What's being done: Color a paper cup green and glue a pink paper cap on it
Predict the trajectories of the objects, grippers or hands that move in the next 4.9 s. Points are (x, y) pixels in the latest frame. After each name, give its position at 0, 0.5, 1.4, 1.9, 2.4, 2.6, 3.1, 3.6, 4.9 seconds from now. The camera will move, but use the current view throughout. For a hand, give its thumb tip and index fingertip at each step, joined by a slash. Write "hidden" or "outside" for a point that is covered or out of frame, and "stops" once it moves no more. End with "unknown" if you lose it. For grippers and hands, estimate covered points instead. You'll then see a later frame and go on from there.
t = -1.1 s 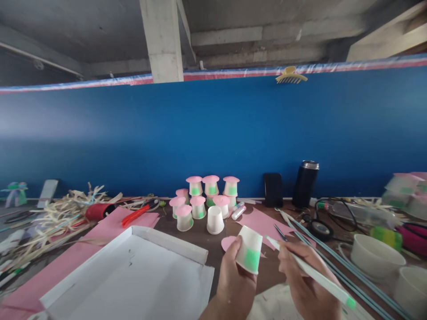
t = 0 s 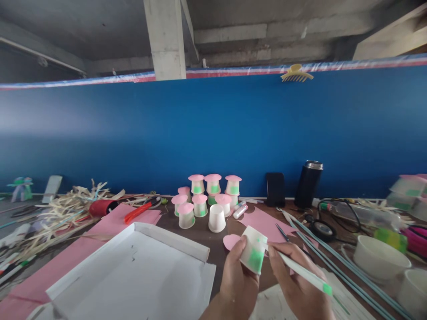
white marker with green end: (302, 272) (302, 270) (302, 271) (303, 270) (313, 275) (311, 276) (308, 277) (303, 273) (303, 271)
right hand: (273, 253)/(271, 249) (272, 254)/(271, 252) (272, 252)/(271, 250) (273, 252)/(272, 250) (283, 255)/(280, 249) (281, 255)/(278, 250) (274, 256)/(272, 250) stops

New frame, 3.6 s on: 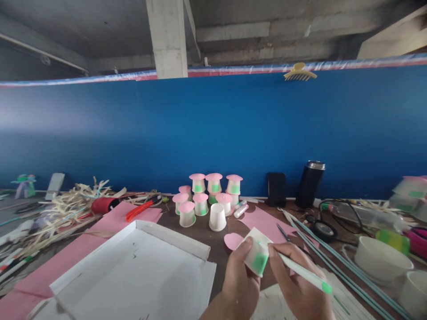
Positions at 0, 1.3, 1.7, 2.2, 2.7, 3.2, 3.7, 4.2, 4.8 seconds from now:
white marker with green end: (304, 273) (303, 270) (303, 270) (309, 274) (304, 276) (303, 273) (304, 272) (313, 277) (308, 274)

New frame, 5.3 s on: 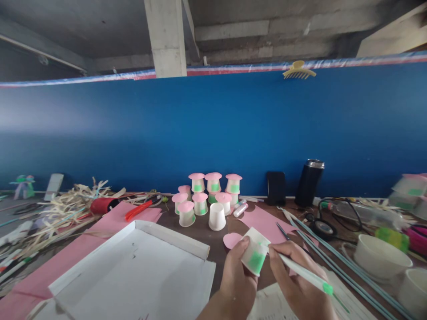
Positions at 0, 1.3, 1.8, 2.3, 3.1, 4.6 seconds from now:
left hand: (245, 238)/(249, 236) (250, 237)/(258, 237) (247, 237)/(252, 235) (246, 238)/(249, 235) (243, 237)/(245, 235) (248, 238)/(253, 234)

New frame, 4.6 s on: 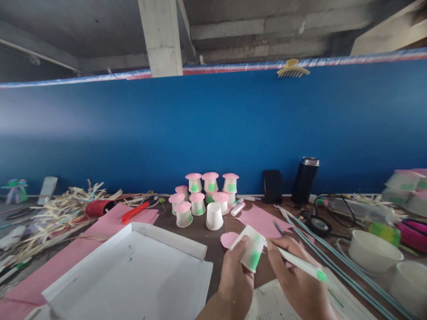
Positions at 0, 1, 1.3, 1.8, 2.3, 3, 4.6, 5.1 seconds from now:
white paper cup with green patch: (252, 249) (251, 249) (251, 247) (239, 238) (244, 241) (251, 247) (206, 238) hidden
white marker with green end: (298, 262) (294, 263) (303, 275) (292, 250) (277, 246) (279, 245) (302, 231) outside
left hand: (244, 237)/(249, 233) (242, 237)/(248, 236) (242, 239)/(242, 236) (232, 227)/(234, 223) unknown
right hand: (270, 246)/(269, 246) (266, 248)/(266, 250) (272, 255)/(269, 248) (276, 237)/(273, 226) (261, 239)/(261, 224) (257, 249)/(251, 226) (292, 219)/(286, 210) (314, 304)/(292, 268)

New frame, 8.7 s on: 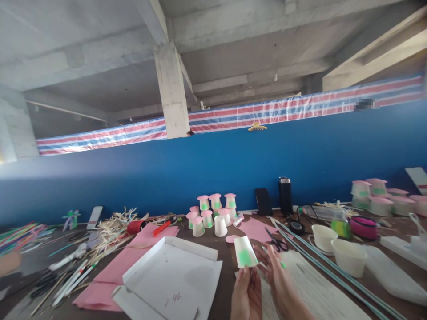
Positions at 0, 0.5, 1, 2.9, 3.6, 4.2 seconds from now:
white paper cup with green patch: (245, 252) (247, 255) (229, 227) (244, 232) (216, 218) (216, 217)
white marker with green end: (280, 260) (278, 247) (269, 224) hidden hidden hidden
left hand: (248, 270)/(245, 267) (252, 270)/(248, 271) (230, 240)/(228, 240) (239, 242)/(242, 246) (217, 229)/(217, 228) (218, 229)/(217, 228)
right hand: (268, 246)/(263, 243) (266, 235)/(266, 230) (262, 220)/(261, 215) (259, 243)/(255, 239) (237, 241)/(234, 240) (233, 237)/(233, 239)

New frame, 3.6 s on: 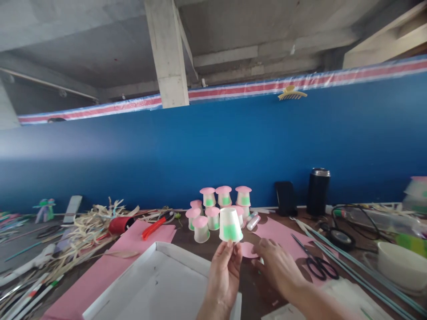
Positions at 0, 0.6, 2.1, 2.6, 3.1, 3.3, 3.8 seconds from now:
white paper cup with green patch: (230, 225) (231, 224) hidden (257, 244) (275, 263) (280, 269) (281, 270)
round pink paper cap: (249, 250) (247, 248) (280, 236) (285, 246) (294, 252) (293, 255) (293, 256)
right hand: (259, 257)/(254, 255) (254, 251)/(253, 255) (301, 242)/(302, 252) (301, 241)/(294, 239) (303, 240)/(292, 236) (301, 239)/(291, 236) (297, 242)/(288, 238)

